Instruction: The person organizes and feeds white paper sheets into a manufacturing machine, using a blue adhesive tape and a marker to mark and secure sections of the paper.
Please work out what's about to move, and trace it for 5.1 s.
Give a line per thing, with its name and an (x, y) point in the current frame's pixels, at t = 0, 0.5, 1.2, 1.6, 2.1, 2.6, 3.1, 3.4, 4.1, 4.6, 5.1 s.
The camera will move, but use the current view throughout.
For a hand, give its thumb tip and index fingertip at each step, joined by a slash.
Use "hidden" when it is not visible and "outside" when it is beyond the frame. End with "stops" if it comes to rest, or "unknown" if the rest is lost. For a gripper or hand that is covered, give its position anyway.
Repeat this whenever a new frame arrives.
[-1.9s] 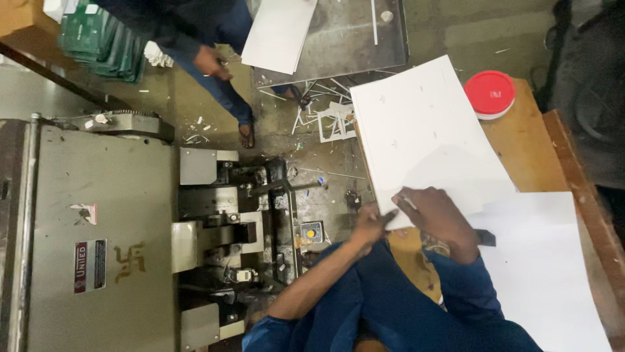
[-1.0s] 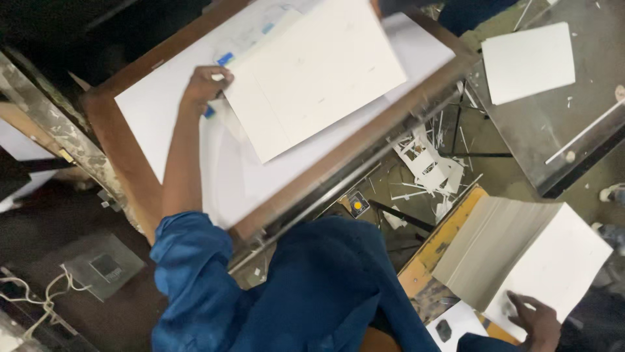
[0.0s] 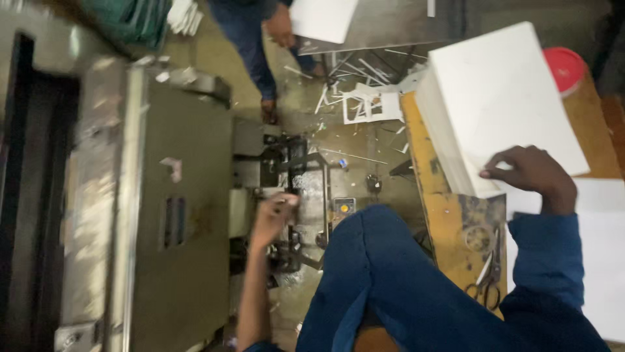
white paper sheet: (503, 106) (478, 113) (356, 115) (206, 160) outside stops
white paper sheet: hidden hidden (499, 101) (499, 101) (499, 101) (499, 101) (506, 104) (482, 103) (210, 154) (218, 187) hidden
left hand: (293, 202)/(298, 198) (452, 171)/(467, 190) (313, 169)/(305, 161) (134, 230)/(141, 230) (130, 257)/(123, 262) (280, 193)/(281, 190) (474, 169)/(482, 173) (437, 156)/(438, 157) (137, 223)/(142, 221) (173, 248)/(170, 254) (262, 205)/(265, 202)
right hand: (484, 175)/(493, 171) (458, 180)/(467, 182) (495, 151)/(503, 146) (480, 151)/(491, 147) (448, 179)/(473, 171) (475, 162)/(487, 155) (482, 158)/(485, 155) (488, 136)/(486, 130) (486, 138)/(501, 139) (463, 156)/(488, 152) (474, 159)/(494, 147)

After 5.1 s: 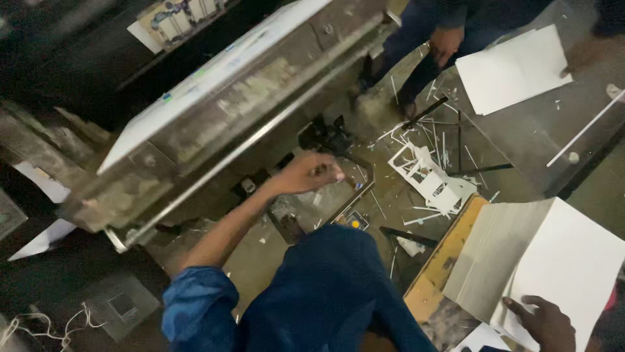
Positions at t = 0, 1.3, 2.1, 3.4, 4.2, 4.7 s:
white paper sheet: (564, 272) (432, 163) (281, 108) hidden (508, 80) (508, 80)
white paper sheet: hidden (540, 267) (540, 267) (556, 273) (334, 87) (286, 122)
left hand: (338, 177)/(338, 177) (361, 157)/(371, 142) (210, 108)/(196, 107) (503, 281)/(495, 294) (241, 94)/(240, 88) (221, 126)/(209, 128)
right hand: (503, 298)/(522, 304) (505, 286)/(511, 293) (477, 285)/(492, 290) (512, 294)/(511, 292) (517, 281)/(525, 293) (497, 288)/(506, 299)

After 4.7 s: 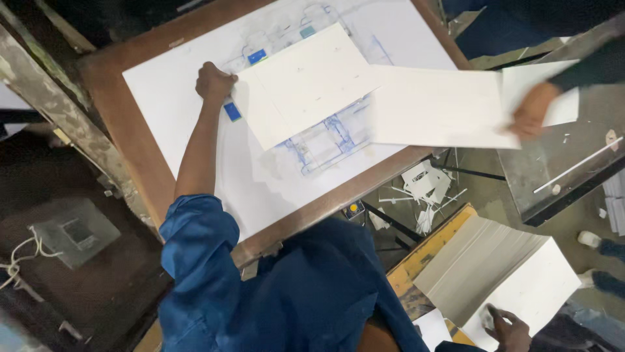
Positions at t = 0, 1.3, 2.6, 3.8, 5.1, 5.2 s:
white paper sheet: (303, 86) hidden (525, 99) stops
white paper sheet: (527, 291) (563, 292) (293, 85) hidden (521, 88) (521, 88)
white paper sheet: hidden hidden (523, 280) (589, 307) (308, 95) (295, 81)
left hand: (234, 78)/(219, 76) (499, 296)/(489, 309) (233, 79)/(223, 79) (506, 310)/(485, 311) (245, 77)/(238, 78) (237, 76)/(226, 76)
right hand: (486, 295)/(489, 305) (489, 291)/(488, 286) (486, 288)/(490, 295) (521, 310)/(520, 308) (488, 297)/(474, 295) (474, 298)/(472, 292)

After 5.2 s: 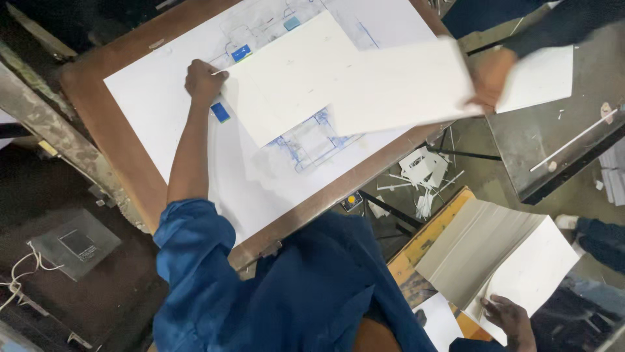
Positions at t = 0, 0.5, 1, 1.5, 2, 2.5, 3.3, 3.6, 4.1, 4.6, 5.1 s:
white paper sheet: (288, 78) (532, 73) stops
white paper sheet: (525, 274) (525, 274) (543, 293) (483, 228) (445, 95) (310, 86) hidden hidden hidden hidden hidden
white paper sheet: hidden hidden hidden (533, 270) (533, 270) (533, 270) (533, 270) (533, 270) (535, 270) (493, 215) (325, 82)
left hand: (228, 76)/(216, 77) (296, 135)/(298, 131) (456, 286)/(461, 288) (465, 227)/(465, 219) (375, 111)/(377, 95) (240, 83)/(235, 81) (374, 165)/(373, 161) (437, 250)/(441, 246) (508, 312)/(491, 307) (459, 218)/(461, 209) (259, 84)/(254, 84)
right hand: (489, 295)/(486, 288) (491, 294)/(499, 290) (497, 318)/(496, 314) (557, 310)/(554, 316) (550, 296)/(539, 306) (527, 282)/(524, 294) (486, 289)/(496, 289) (487, 291)/(503, 295) (515, 300)/(509, 302) (512, 280)/(511, 282) (496, 269)/(499, 281)

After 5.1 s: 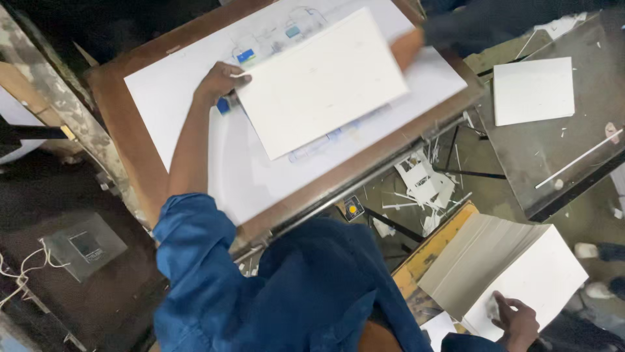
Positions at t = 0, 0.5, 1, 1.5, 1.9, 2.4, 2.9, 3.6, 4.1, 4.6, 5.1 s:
white paper sheet: (320, 83) (545, 103) stops
white paper sheet: (529, 282) (529, 282) (529, 282) (541, 292) (500, 240) (364, 61) (305, 89) hidden hidden hidden (557, 134)
white paper sheet: hidden hidden hidden hidden (534, 285) (534, 285) (534, 285) (534, 285) (540, 280) (509, 234) (340, 92)
left hand: (253, 78)/(249, 79) (206, 71)/(197, 65) (396, 210)/(403, 205) (502, 303)/(494, 312) (468, 229)/(469, 218) (278, 45)/(278, 46) (237, 82)/(219, 78) (405, 249)/(429, 240) (497, 323)/(481, 318) (468, 229)/(465, 221) (261, 67)/(259, 66)
right hand: (493, 286)/(497, 301) (475, 292)/(499, 307) (494, 305)/(497, 305) (518, 308)/(515, 308) (512, 301)/(512, 300) (495, 291)/(501, 303) (479, 294)/(487, 308) (494, 301)/(490, 300) (520, 313)/(513, 316) (521, 305)/(520, 304) (498, 298)/(503, 308)

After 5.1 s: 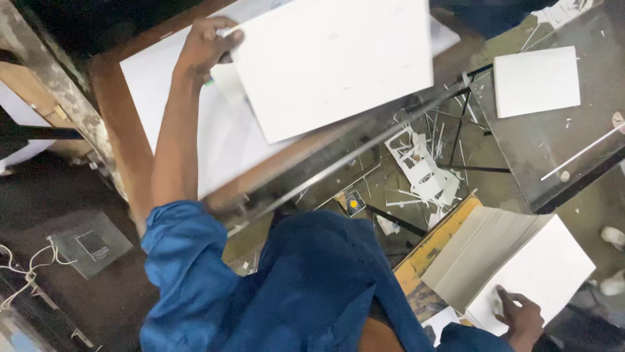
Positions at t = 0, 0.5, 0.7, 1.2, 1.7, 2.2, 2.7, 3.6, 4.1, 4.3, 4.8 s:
white paper sheet: (332, 64) (301, 63) (301, 63) (301, 63) (301, 63) (301, 63) (301, 63) hidden hidden hidden hidden
white paper sheet: (534, 274) (534, 274) (534, 274) (534, 274) (538, 288) (457, 159) (341, 74) hidden hidden hidden hidden
white paper sheet: hidden hidden hidden hidden hidden (542, 285) (542, 285) (542, 285) (541, 267) (541, 272) (483, 174)
left hand: (245, 35)/(244, 33) (212, 74)/(202, 72) (264, 76)/(259, 71) (436, 260)/(443, 257) (480, 296)/(477, 300) (406, 152)/(423, 135) (262, 55)/(262, 53) (389, 170)/(391, 166) (515, 289)/(505, 299) (511, 280)/(496, 292) (456, 156)/(450, 156)
right hand: (497, 283)/(502, 293) (491, 286)/(500, 300) (484, 301)/(503, 310) (519, 313)/(520, 315) (524, 317)/(522, 310) (497, 293)/(502, 299) (485, 298)/(495, 311) (489, 297)/(512, 299) (523, 303)/(520, 310) (527, 301)/(517, 307) (512, 303)/(519, 311)

